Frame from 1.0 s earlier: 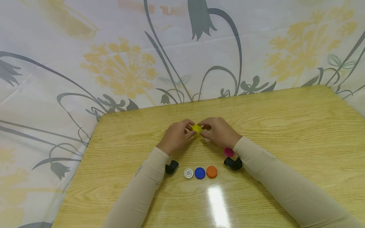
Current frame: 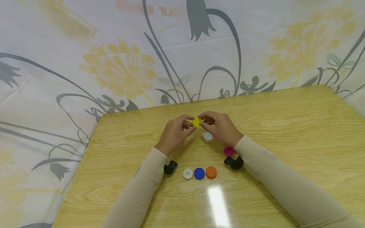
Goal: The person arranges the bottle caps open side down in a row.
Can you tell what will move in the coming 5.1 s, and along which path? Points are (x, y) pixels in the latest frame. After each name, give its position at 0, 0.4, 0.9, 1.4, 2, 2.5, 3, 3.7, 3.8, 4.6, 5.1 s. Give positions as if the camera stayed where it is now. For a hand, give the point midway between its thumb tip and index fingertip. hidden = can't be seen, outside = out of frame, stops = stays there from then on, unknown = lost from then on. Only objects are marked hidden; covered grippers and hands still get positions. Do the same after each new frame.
yellow bottle cap: (197, 122) (196, 120) (196, 118) (197, 117) (199, 119) (207, 128) (217, 139) (221, 155) (222, 157) (223, 169) (224, 172)
left hand: (197, 124) (196, 121) (197, 119) (197, 119) (200, 121) (207, 130) (217, 141) (220, 157) (220, 160) (222, 171) (222, 173)
right hand: (200, 121) (199, 121) (200, 118) (200, 118) (202, 121) (210, 130) (220, 142) (225, 158) (225, 160) (227, 172) (227, 175)

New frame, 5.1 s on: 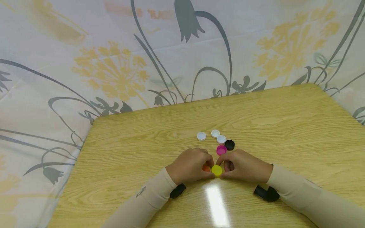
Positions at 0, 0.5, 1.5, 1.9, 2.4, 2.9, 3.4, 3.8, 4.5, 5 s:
white bottle cap with green logo: (201, 136) (201, 136) (201, 136) (201, 136) (200, 137) (199, 138) (198, 134) (199, 128) (200, 127) (201, 125)
left hand: (214, 172) (213, 172) (197, 137) (198, 136) (199, 138) (199, 138) (200, 135) (200, 130) stops
right hand: (219, 174) (219, 174) (208, 137) (205, 135) (203, 138) (202, 139) (203, 134) (203, 129) stops

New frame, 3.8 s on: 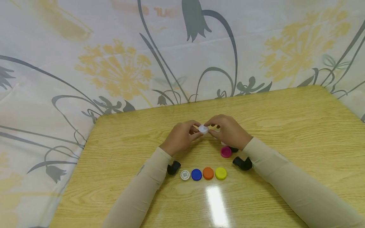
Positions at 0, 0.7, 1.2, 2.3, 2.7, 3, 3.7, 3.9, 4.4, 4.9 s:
white bottle cap with green logo: (203, 129) (205, 128) (205, 126) (206, 125) (206, 124) (206, 124) (213, 140) (217, 146) (228, 162) (233, 170)
left hand: (204, 131) (206, 130) (205, 129) (205, 122) (206, 125) (207, 125) (214, 142) (219, 147) (230, 163) (233, 171)
right hand: (208, 130) (208, 130) (208, 127) (207, 126) (207, 126) (208, 126) (215, 142) (219, 148) (230, 165) (233, 172)

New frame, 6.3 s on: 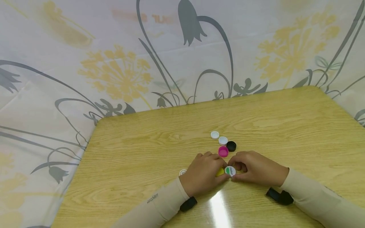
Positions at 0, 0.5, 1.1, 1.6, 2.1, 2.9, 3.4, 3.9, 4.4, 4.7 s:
pink bottle cap: (223, 151) (223, 151) (223, 151) (223, 152) (223, 148) (223, 140) (223, 137) (224, 135) stops
left hand: (229, 171) (226, 153) (222, 151) (221, 154) (223, 149) (223, 140) (221, 139) (223, 137) stops
right hand: (230, 172) (229, 154) (225, 152) (225, 153) (225, 151) (224, 141) (226, 138) (226, 137) (229, 132) (228, 134)

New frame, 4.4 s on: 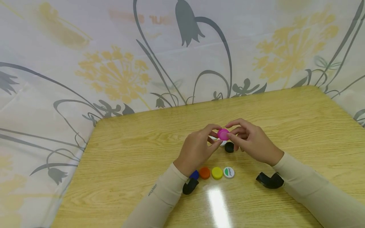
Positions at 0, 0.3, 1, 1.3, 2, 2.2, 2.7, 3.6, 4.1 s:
pink bottle cap: (224, 134) (224, 134) (227, 136) (234, 146) (240, 167) (241, 169) (241, 172) stops
left hand: (223, 135) (223, 135) (228, 139) (234, 149) (239, 167) (239, 170) (239, 174) (235, 164) (227, 154)
right hand: (227, 133) (226, 135) (230, 140) (236, 150) (243, 169) (243, 171) (242, 173) (244, 166) (240, 149)

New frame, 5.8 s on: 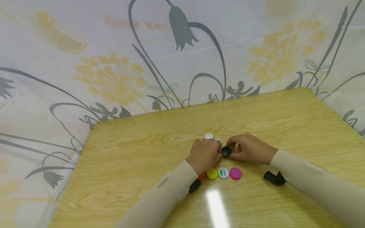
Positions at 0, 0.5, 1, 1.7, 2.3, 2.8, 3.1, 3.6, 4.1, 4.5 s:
black bottle cap: (226, 151) (228, 151) (229, 152) (229, 150) (229, 148) (228, 148) (229, 147) (229, 149) (231, 151) (238, 152)
left hand: (222, 155) (224, 154) (225, 155) (226, 153) (227, 153) (228, 150) (228, 149) (230, 149) (232, 152) (238, 153)
right hand: (229, 153) (230, 153) (230, 154) (231, 151) (231, 150) (231, 147) (232, 147) (232, 146) (234, 152) (240, 154)

